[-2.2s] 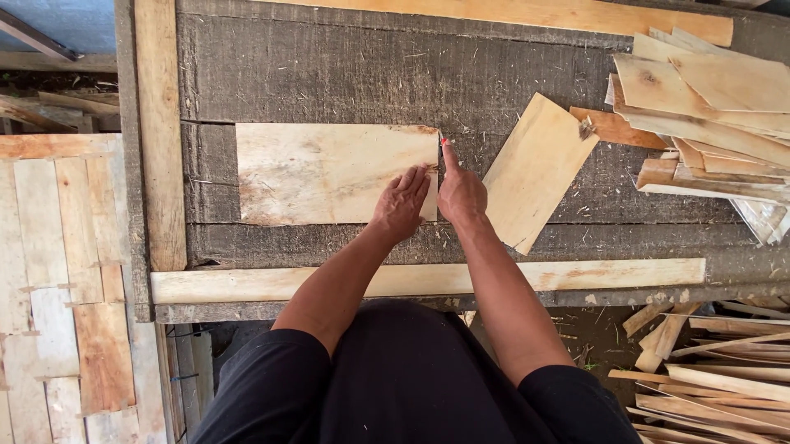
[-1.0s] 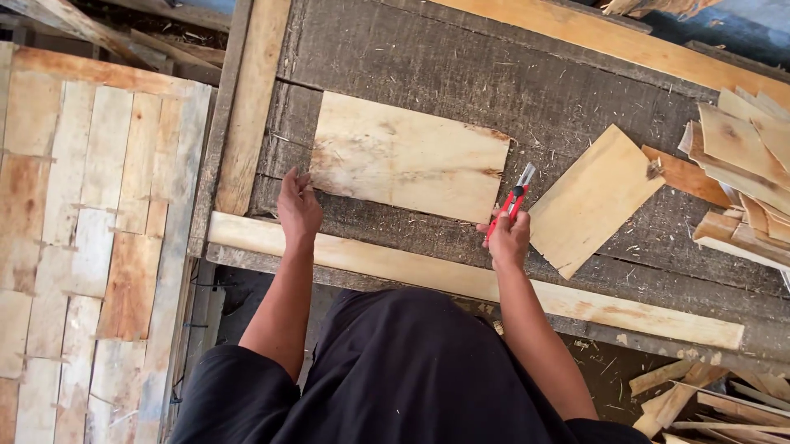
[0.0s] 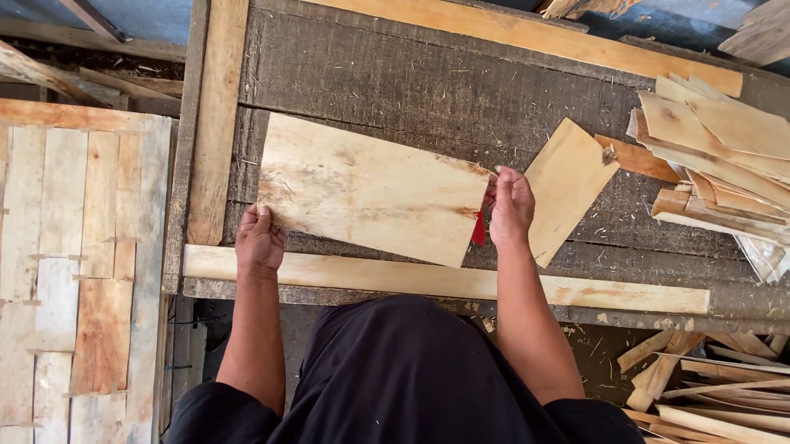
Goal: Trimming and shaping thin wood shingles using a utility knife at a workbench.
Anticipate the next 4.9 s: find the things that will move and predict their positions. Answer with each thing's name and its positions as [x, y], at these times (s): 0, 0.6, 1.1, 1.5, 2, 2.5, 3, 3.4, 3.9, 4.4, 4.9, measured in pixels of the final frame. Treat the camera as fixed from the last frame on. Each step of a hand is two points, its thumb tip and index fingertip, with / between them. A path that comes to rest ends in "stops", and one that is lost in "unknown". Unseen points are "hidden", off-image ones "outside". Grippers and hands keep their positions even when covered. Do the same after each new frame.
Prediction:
large pale stained wood shingle: [373, 187] [380, 185] [370, 167] [355, 115] [339, 66] [336, 58] [335, 59] [335, 59] [337, 57] [343, 53] [343, 53]
left hand: [264, 207]/[262, 206] [266, 202]/[266, 197] [258, 192]/[260, 189] [250, 142]/[250, 137] [235, 91]/[231, 83] [239, 86]/[232, 76] [260, 102]/[237, 78] [262, 102]/[235, 81] [229, 88]/[223, 78] [217, 89]/[214, 89] [361, 201]/[357, 200]
right hand: [506, 174]/[499, 171] [518, 165]/[500, 169] [479, 160]/[490, 136] [447, 146]/[463, 127] [425, 108]/[440, 91] [419, 99]/[433, 84] [419, 104]/[435, 84] [418, 103]/[434, 82] [426, 104]/[437, 85] [446, 136]/[456, 115] [533, 219]/[592, 215]

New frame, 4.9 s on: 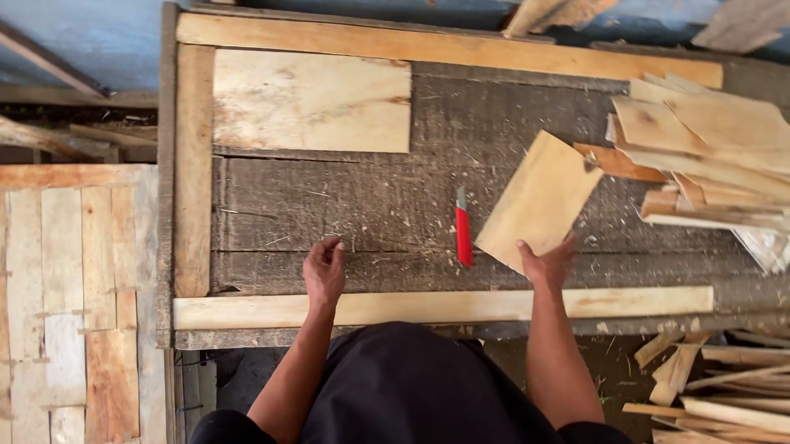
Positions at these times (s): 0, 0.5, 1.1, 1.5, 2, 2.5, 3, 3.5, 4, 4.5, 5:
tan wood shingle with a knot: [539, 203] [536, 202] [555, 210] [494, 193] [443, 189] [370, 191] [398, 207] [434, 204] stops
red utility knife: [463, 227] [463, 227] [463, 227] [463, 227] [463, 227] [463, 227] [501, 233] [526, 247] [521, 240] [518, 236] [516, 247]
left hand: [340, 245]/[337, 243] [435, 276]/[425, 264] [484, 276]/[479, 265] [425, 239]/[427, 222] [370, 231]/[368, 213] [317, 245]/[310, 230] [340, 252]/[332, 237] [385, 241]/[373, 228] [482, 247]/[495, 224] [479, 250]/[496, 233] [483, 251]/[494, 232]
right hand: [519, 243]/[578, 235] [529, 242]/[588, 227] [539, 252]/[540, 245] [520, 237]/[519, 238] [545, 228]/[543, 222] [475, 239]/[496, 222] [494, 251]/[508, 235] [519, 261]/[521, 258] [517, 254]/[517, 248] [518, 254]/[525, 221] [523, 262]/[521, 234]

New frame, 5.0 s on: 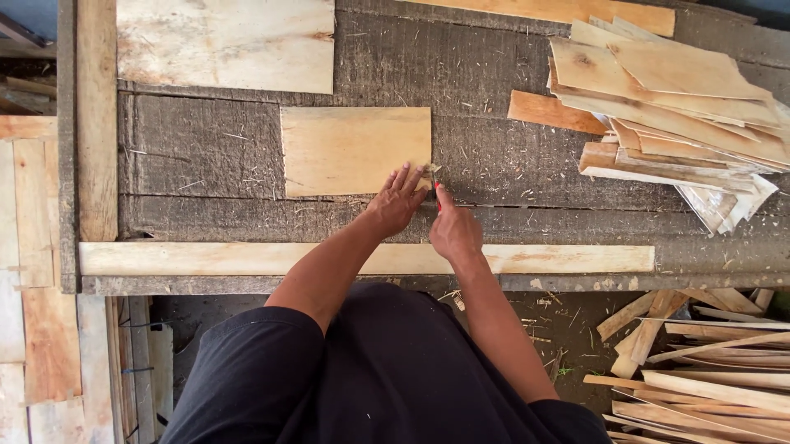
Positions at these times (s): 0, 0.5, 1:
red utility knife: [437, 197] [440, 207] [434, 180]

